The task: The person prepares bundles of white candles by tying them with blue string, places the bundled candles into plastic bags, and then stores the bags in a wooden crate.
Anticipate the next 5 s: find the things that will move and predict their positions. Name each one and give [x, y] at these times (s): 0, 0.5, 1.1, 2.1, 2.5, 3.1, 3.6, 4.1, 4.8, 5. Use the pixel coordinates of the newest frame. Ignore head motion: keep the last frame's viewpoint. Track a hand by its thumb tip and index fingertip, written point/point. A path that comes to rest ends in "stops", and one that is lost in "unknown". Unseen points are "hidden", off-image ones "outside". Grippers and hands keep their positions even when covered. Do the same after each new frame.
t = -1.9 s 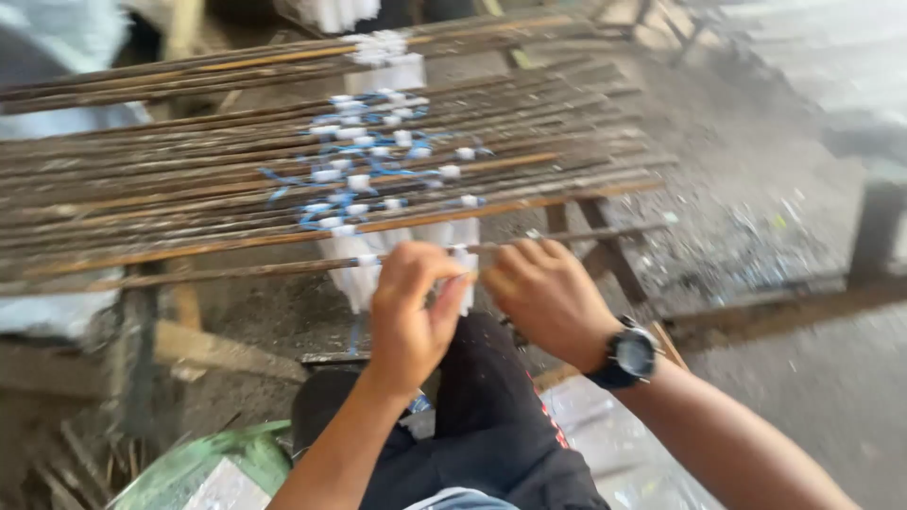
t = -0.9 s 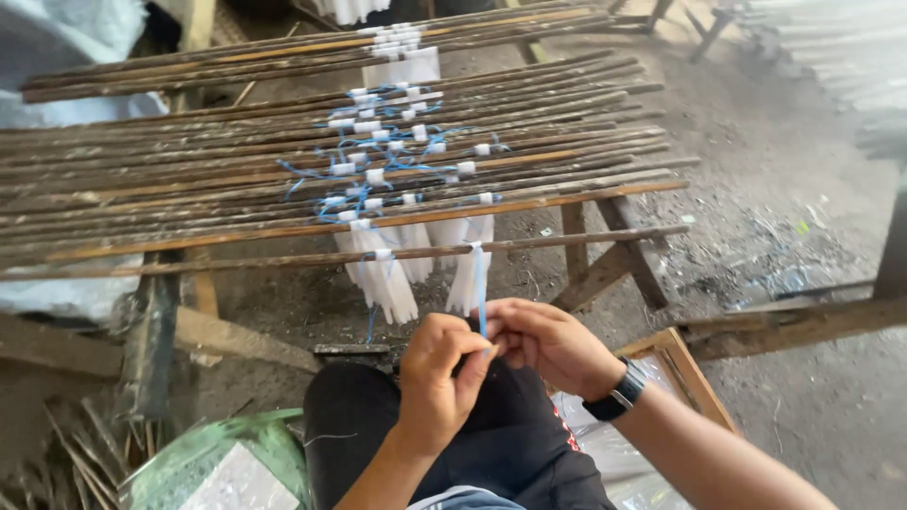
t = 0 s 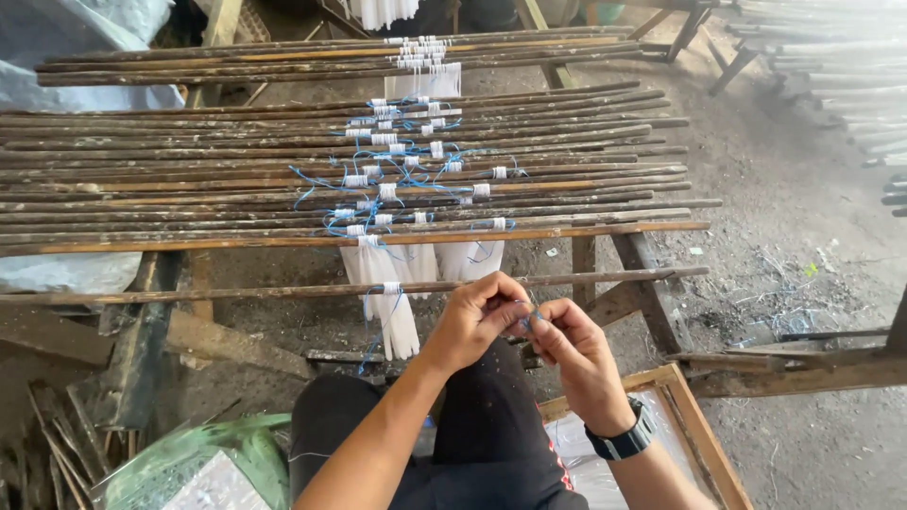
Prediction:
blue string: [526, 317] [541, 312] [521, 300] [523, 295] [523, 309] [538, 324] [546, 324] [532, 283] [481, 274] [477, 266]
left hand: [528, 308]/[523, 309] [546, 304]/[541, 312] [518, 288]/[522, 307] [516, 296]/[522, 298] [519, 320]/[528, 301] [541, 338]/[551, 320] [542, 332]/[542, 339] [519, 314]/[520, 287] [493, 283]/[484, 290] [484, 269]/[487, 271]
right hand: [539, 324]/[537, 330] [554, 315]/[547, 321] [531, 295]/[526, 295] [538, 294]/[532, 296] [539, 309]/[538, 314] [561, 323]/[561, 332] [560, 323]/[544, 319] [533, 299]/[532, 299] [492, 295]/[497, 290] [499, 291]/[499, 284]

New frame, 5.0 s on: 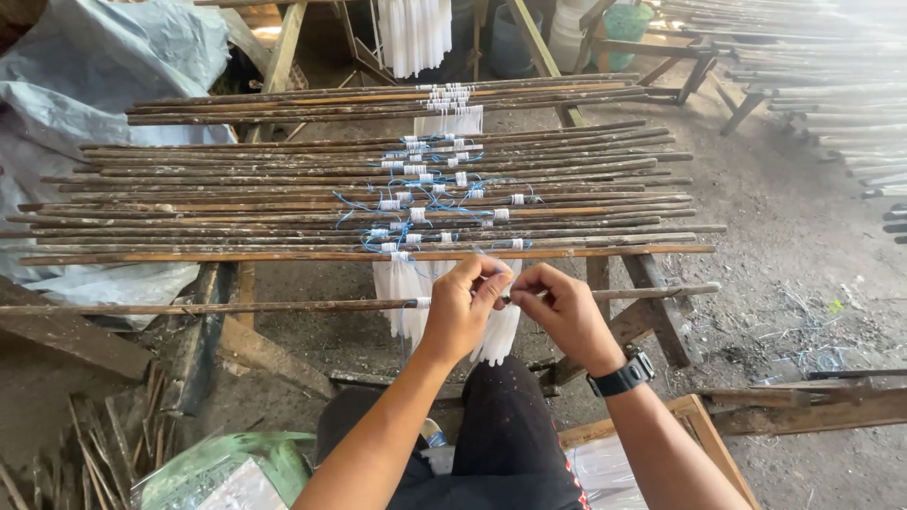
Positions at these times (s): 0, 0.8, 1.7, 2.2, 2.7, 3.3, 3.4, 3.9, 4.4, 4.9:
long brown wooden rod: [366, 305] [366, 305] [359, 253] [368, 257] stops
bundle of white candles: [497, 331] [497, 331] [491, 284] stops
bundle of white candles: [418, 329] [418, 329] [422, 293] stops
blue string: [496, 276] [499, 299] [495, 254] stops
left hand: [504, 274]/[506, 276] [471, 280]/[470, 285] [372, 237]/[348, 208] outside outside outside/[223, 505] outside/[222, 500] outside/[224, 509] [228, 509]/[216, 502] [166, 492]/outside
right hand: [517, 296]/[516, 290] [532, 281]/[526, 264] [522, 236]/[530, 203] outside outside outside outside/[623, 495] [488, 485]/[499, 450] [499, 480]/[509, 462] [496, 480]/[508, 453]

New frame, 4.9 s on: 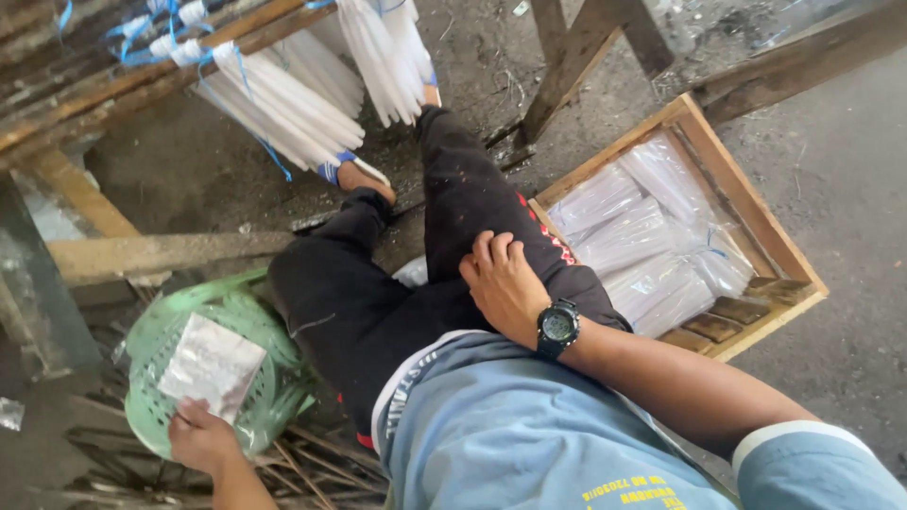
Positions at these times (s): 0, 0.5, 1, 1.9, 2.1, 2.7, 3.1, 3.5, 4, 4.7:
long brown wooden rod: [159, 85] [159, 85] [159, 85] [159, 85] [159, 85] [159, 85] [159, 85] [159, 85] [159, 85] [131, 89]
left hand: [176, 400]/[199, 407] [117, 426]/[114, 424] [336, 295]/[305, 280] unknown
right hand: [470, 283]/[476, 254] [474, 290]/[479, 256] [457, 268]/[467, 230] [437, 116]/[447, 92] [459, 100]/[461, 108] [454, 262]/[448, 217] [488, 291]/[482, 255] [403, 265]/[410, 262] [352, 189]/[360, 189] outside

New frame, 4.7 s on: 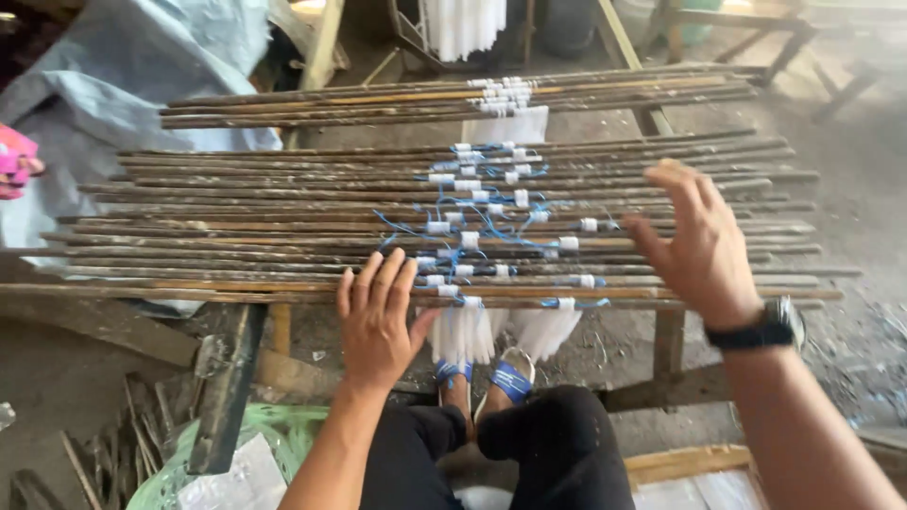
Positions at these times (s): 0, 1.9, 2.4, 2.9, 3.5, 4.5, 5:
long brown wooden rod: [411, 300] [413, 327] stops
clear plastic bag: hidden [234, 493] [224, 435] outside outside outside outside
left hand: [444, 309]/[414, 262] [226, 482]/[224, 486] [204, 426]/[204, 436] outside outside outside [351, 469]/[355, 473]

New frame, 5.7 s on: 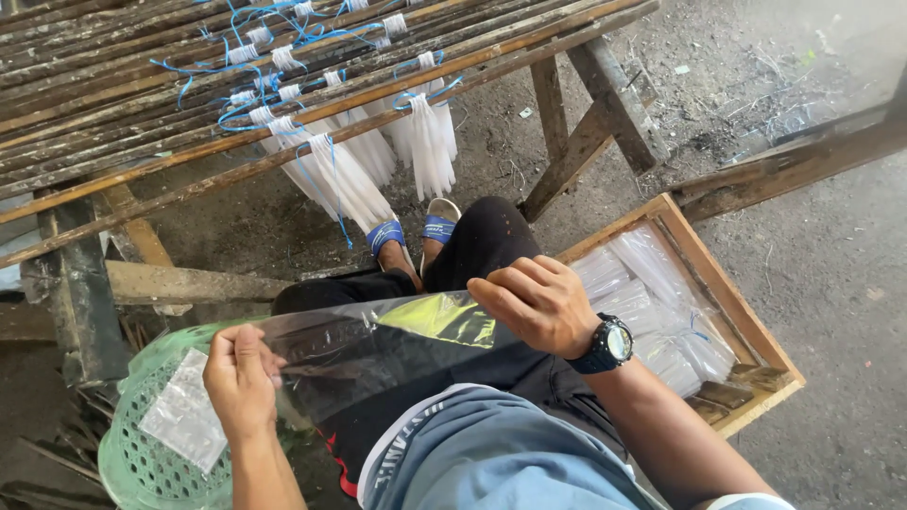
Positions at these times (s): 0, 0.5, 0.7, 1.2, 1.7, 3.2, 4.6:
bundle of white candles: [354, 183] [354, 183] [354, 183] [354, 183] [354, 183] [352, 191] [365, 211]
clear plastic bag: [383, 347] [424, 323] [408, 324] [416, 306] [400, 278] [446, 253] [415, 271]
left hand: [244, 328]/[260, 339] [301, 344]/[311, 344] [288, 322]/[296, 327] [451, 331]/[426, 330] [401, 306]/[395, 313] [349, 181]/[362, 172] [389, 200]/[384, 197]
right hand: [476, 296]/[474, 285] [502, 258]/[518, 271] [501, 250]/[517, 278] [435, 298]/[446, 324] [474, 249]/[473, 243] [483, 230]/[473, 239] [422, 235]/[413, 237]

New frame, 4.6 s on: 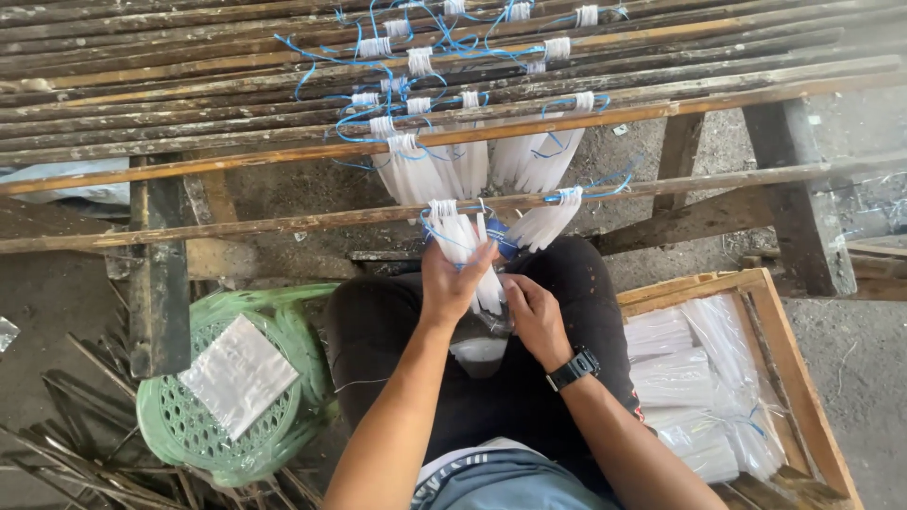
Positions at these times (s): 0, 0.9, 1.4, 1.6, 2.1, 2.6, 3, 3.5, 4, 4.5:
bundle of white candles: [546, 221] [546, 221] [546, 221] [546, 221] [581, 215] [567, 206] [559, 206] [554, 208] [556, 220] [553, 232]
bundle of white candles: [466, 255] [476, 257] [469, 264] [483, 241] stops
clear plastic bag: [492, 315] [513, 292] [515, 291] [519, 291] [528, 294] [534, 294] [532, 301] [529, 291] [536, 269] [527, 268]
left hand: [495, 246]/[487, 238] [467, 240]/[479, 234] [499, 246]/[499, 225] [515, 249]/[526, 182] [587, 249]/[589, 228] [580, 247]/[584, 240] [575, 253]/[576, 252] [580, 259]/[579, 252] [533, 258]/[560, 238] [487, 206]/[514, 211]
right hand: [510, 280]/[497, 275] [537, 280]/[528, 280] [540, 268]/[530, 271] [548, 270]/[538, 276] [551, 279]/[543, 288] [550, 279]/[543, 282] [552, 256]/[541, 256] [559, 253]/[553, 262] [564, 233]/[554, 237] [560, 238]/[551, 241]

